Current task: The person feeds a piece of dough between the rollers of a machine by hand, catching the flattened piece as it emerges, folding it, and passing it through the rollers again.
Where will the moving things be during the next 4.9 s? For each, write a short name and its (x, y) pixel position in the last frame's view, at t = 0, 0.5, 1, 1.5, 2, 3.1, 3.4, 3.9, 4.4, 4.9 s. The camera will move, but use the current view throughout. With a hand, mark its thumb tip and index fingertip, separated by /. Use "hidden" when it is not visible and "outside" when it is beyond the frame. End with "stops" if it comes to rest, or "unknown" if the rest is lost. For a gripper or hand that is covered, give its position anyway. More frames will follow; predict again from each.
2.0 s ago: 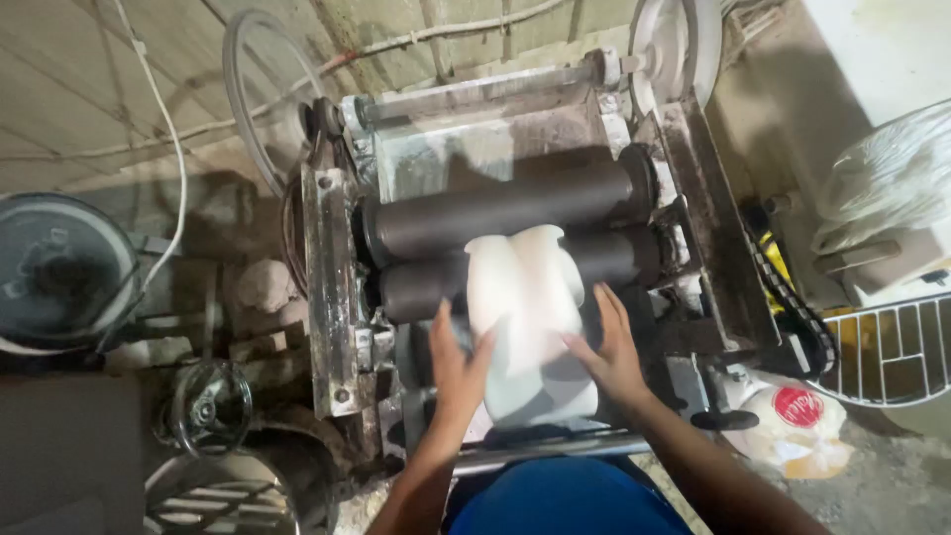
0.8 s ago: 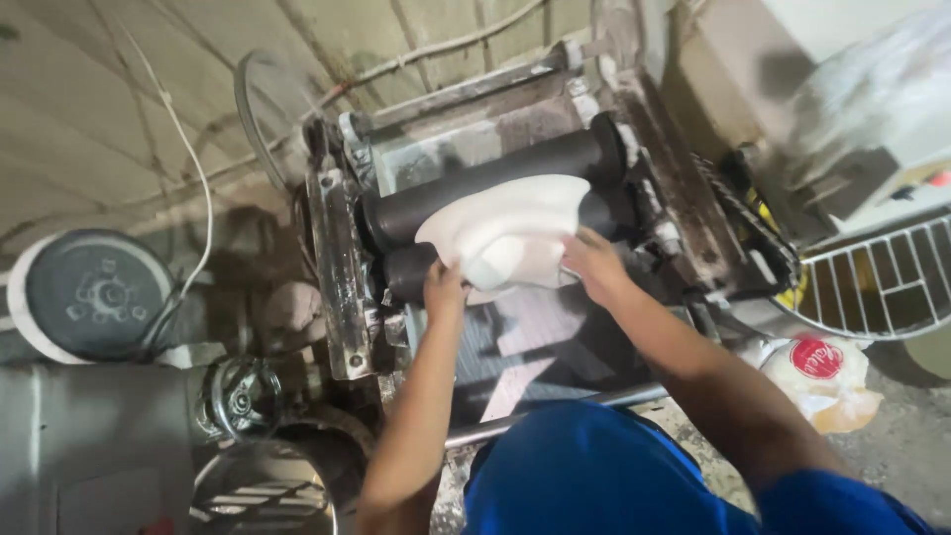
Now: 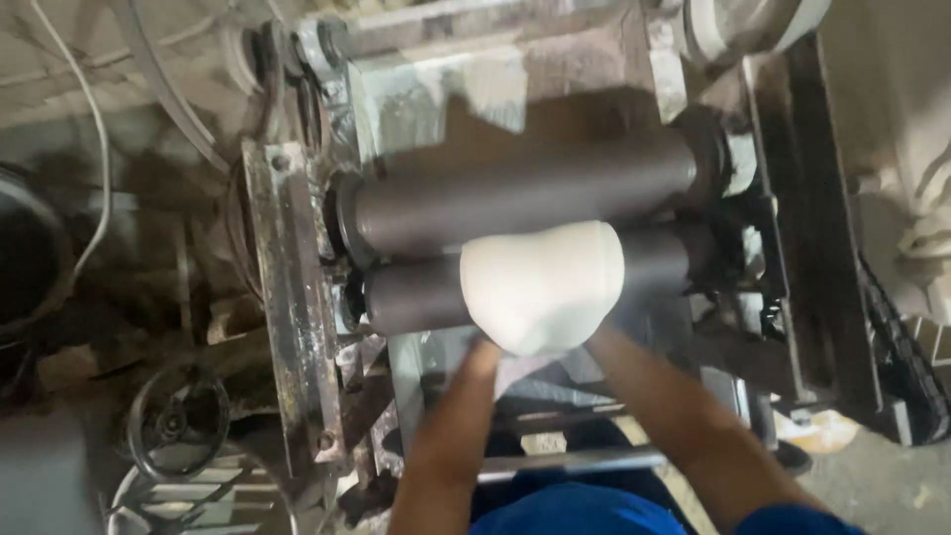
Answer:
white piece of dough: (541, 287) (542, 288) (535, 290) (542, 263) (545, 358) (559, 348) (544, 297) (542, 305) (548, 287) (539, 262)
left hand: (501, 272)/(514, 259) (520, 278)/(532, 269) (502, 327)/(517, 322) (506, 316)/(510, 308) (523, 400)/(534, 393) (506, 379)/(475, 327) (530, 390)/(508, 338) (522, 340)/(510, 320) (495, 302)/(436, 275) (485, 340)/(463, 315)
right hand: (548, 279)/(543, 281) (538, 285)/(535, 290) (575, 317)/(559, 317) (575, 306)/(569, 308) (623, 467)/(595, 463) (634, 364)/(647, 315) (587, 383)/(595, 317) (593, 334)/(572, 318) (618, 299)/(643, 260) (611, 313)/(599, 311)

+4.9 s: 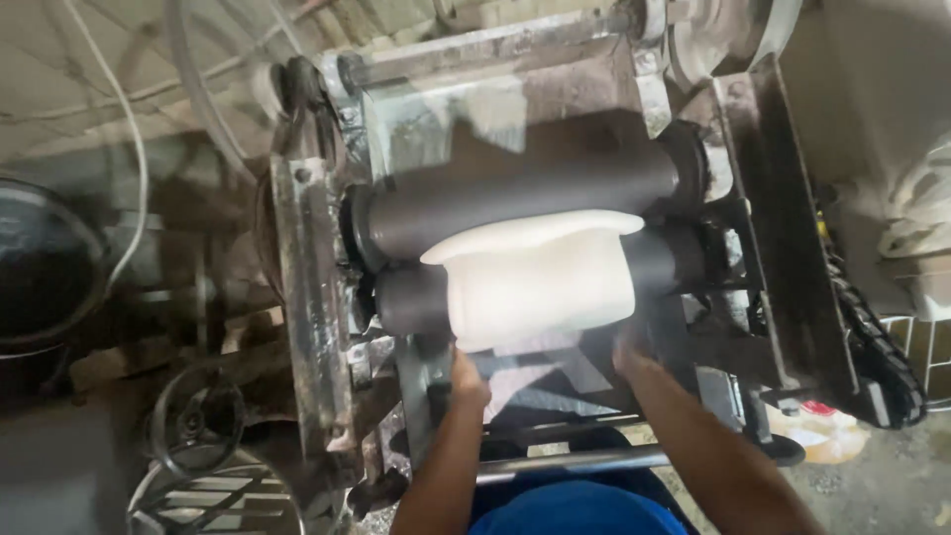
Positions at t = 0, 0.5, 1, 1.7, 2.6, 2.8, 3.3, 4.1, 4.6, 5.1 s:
white piece of dough: (536, 276) (539, 299) (545, 309) (546, 321) (551, 325) (548, 295) (549, 342) (541, 287) (549, 289) (544, 277)
left hand: (488, 351)/(466, 328) (536, 299)/(534, 280) (534, 306)/(540, 295) (514, 346)/(534, 340) (503, 346)/(495, 328) (501, 299)/(500, 287) (516, 354)/(506, 333) (530, 333)/(509, 313) (499, 289)/(495, 301) (497, 387)/(483, 374)
right hand: (606, 322)/(596, 321) (544, 294)/(540, 298) (538, 301)/(537, 307) (585, 337)/(558, 336) (584, 333)/(573, 334) (575, 301)/(562, 300) (586, 348)/(578, 325) (597, 313)/(576, 307) (599, 300)/(594, 290) (640, 347)/(625, 344)

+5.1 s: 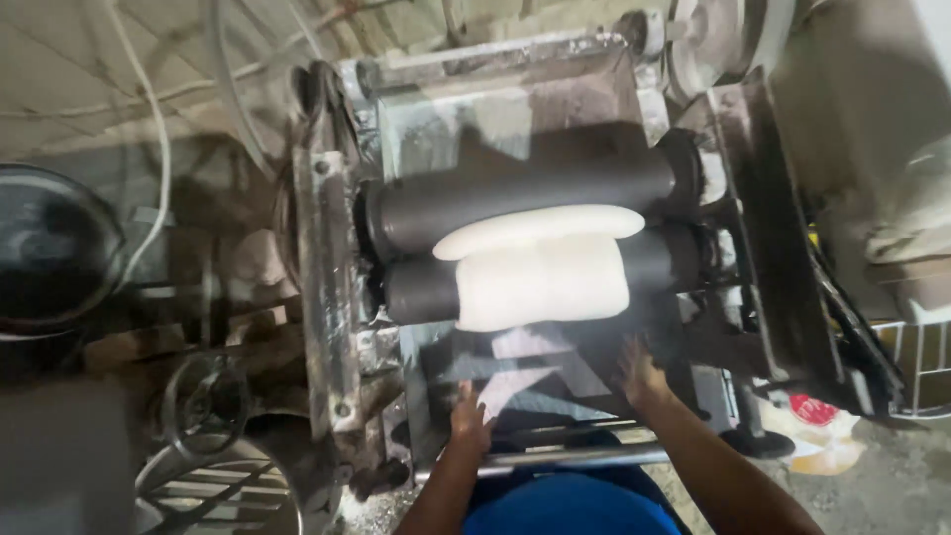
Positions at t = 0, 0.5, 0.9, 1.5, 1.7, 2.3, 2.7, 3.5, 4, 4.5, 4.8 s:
white piece of dough: (541, 267) (537, 287) (538, 287) (540, 285) (542, 304) (538, 264) (537, 297) (538, 313) (527, 253) (551, 281) (539, 258)
left hand: (493, 370)/(480, 358) (517, 282)/(515, 272) (535, 284)/(540, 278) (516, 296)/(525, 295) (510, 353)/(522, 354) (513, 304)/(527, 307) (495, 308)/(507, 307) (512, 359)/(481, 324) (510, 310)/(491, 286) (516, 298)/(501, 292) (490, 289)/(468, 266)
right hand: (629, 336)/(615, 334) (544, 285)/(543, 288) (529, 289)/(533, 290) (539, 309)/(540, 302) (570, 353)/(556, 338) (555, 307)/(546, 307) (587, 306)/(574, 309) (616, 320)/(623, 292) (581, 290)/(565, 277) (586, 301)/(580, 286) (608, 270)/(617, 254)

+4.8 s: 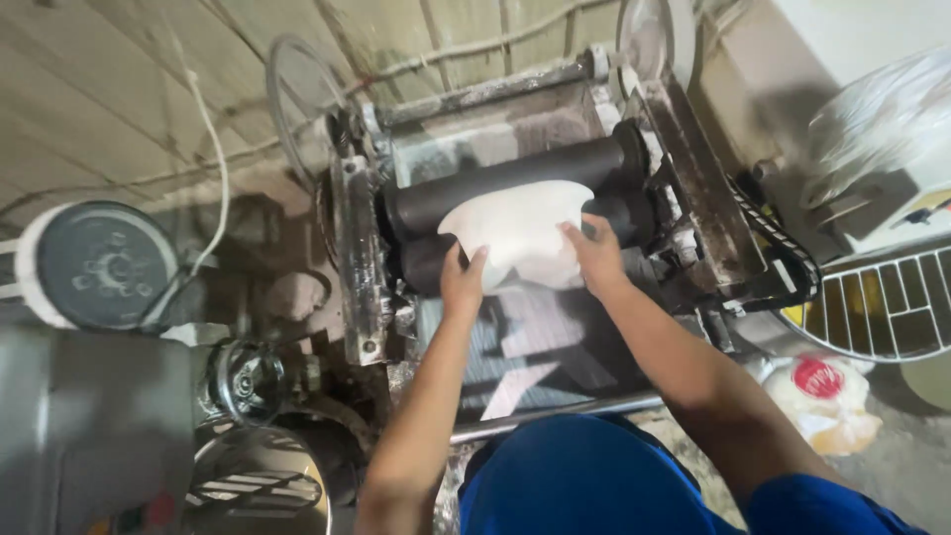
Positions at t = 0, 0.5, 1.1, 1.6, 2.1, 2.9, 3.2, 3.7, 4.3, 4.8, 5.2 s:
white piece of dough: (519, 230) (516, 266) (527, 273) (524, 273) (534, 284) (539, 305) (534, 269) (532, 264) (516, 239) (517, 227) (521, 240)
left hand: (481, 254)/(465, 244) (463, 312)/(473, 305) (517, 263)/(523, 259) (510, 265)/(521, 268) (499, 310)/(521, 310) (508, 386)/(522, 382) (504, 280)/(500, 271) (498, 305)/(506, 304) (508, 317)/(471, 293) (513, 273)/(494, 253) (499, 243)/(474, 259)
right hand: (571, 234)/(580, 225) (581, 296)/(575, 303) (523, 269)/(522, 280) (526, 270)/(521, 279) (580, 289)/(556, 293) (604, 348)/(578, 354) (574, 269)/(558, 276) (583, 281)/(559, 284) (565, 306)/(574, 263) (548, 261)/(544, 256) (550, 235)/(560, 231)

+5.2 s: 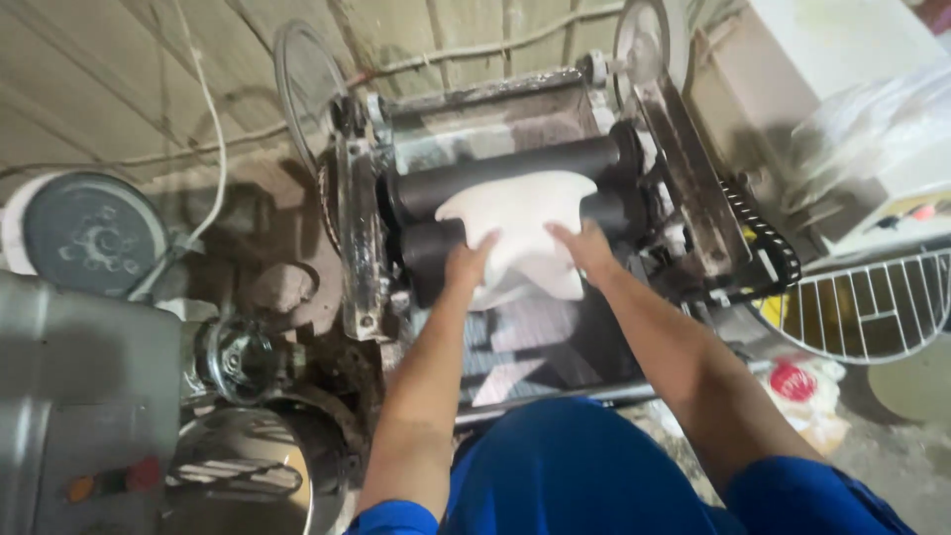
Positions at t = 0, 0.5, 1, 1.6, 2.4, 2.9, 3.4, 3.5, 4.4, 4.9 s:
white piece of dough: (520, 230) (520, 240) (518, 267) (528, 270) (524, 256) (534, 291) (533, 263) (528, 272) (523, 220) (531, 233)
left hand: (499, 232)/(472, 247) (487, 338)/(467, 323) (498, 258)/(499, 252) (513, 258)/(520, 252) (501, 293)/(507, 288) (509, 358)/(523, 356) (497, 286)/(499, 289) (497, 304)/(507, 310) (517, 282)/(507, 254) (502, 242)/(494, 252)
right hand: (550, 226)/(559, 223) (595, 307)/(593, 315) (531, 256)/(529, 263) (528, 261)/(524, 270) (548, 276)/(542, 281) (592, 316)/(561, 320) (559, 281)/(546, 290) (561, 288)/(545, 298) (552, 271)/(548, 236) (552, 251)/(555, 237)

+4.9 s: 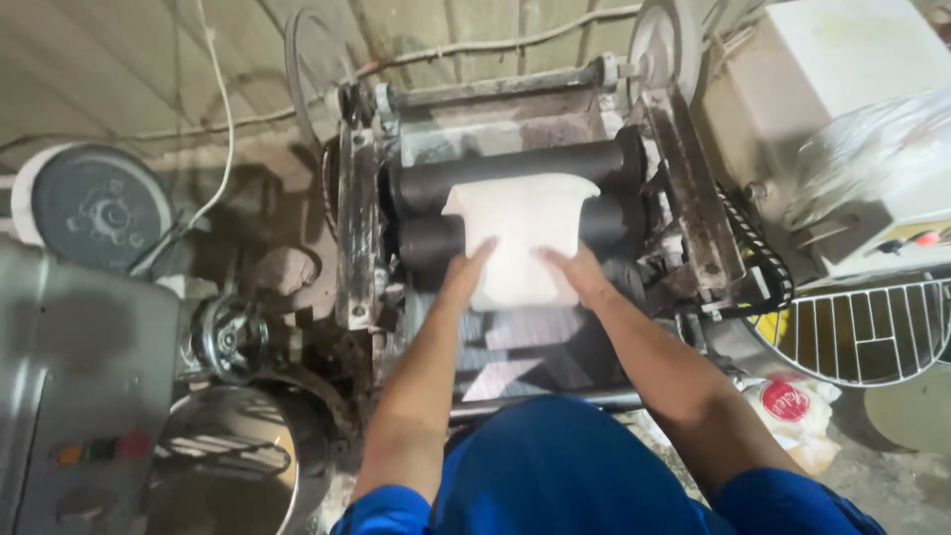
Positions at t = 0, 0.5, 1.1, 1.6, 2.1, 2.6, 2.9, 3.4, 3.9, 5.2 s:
white piece of dough: (522, 238) (516, 222) (523, 268) (527, 270) (519, 275) (522, 242) (524, 286) (524, 239) (518, 231) (517, 221)
left hand: (494, 245)/(486, 255) (462, 304)/(459, 298) (488, 264)/(497, 259) (511, 264)/(519, 263) (491, 305)/(506, 310) (498, 289)/(506, 289) (498, 342)/(516, 346) (488, 259)/(487, 264) (498, 227)/(477, 218) (483, 226)/(467, 239)
right hand: (540, 254)/(544, 242) (583, 287)/(578, 288) (532, 265)/(532, 272) (517, 269)/(515, 280) (555, 271)/(529, 279) (543, 284)/(536, 292) (572, 309)/(538, 320) (539, 250)/(536, 251) (543, 231)/(557, 207) (548, 222)/(553, 231)

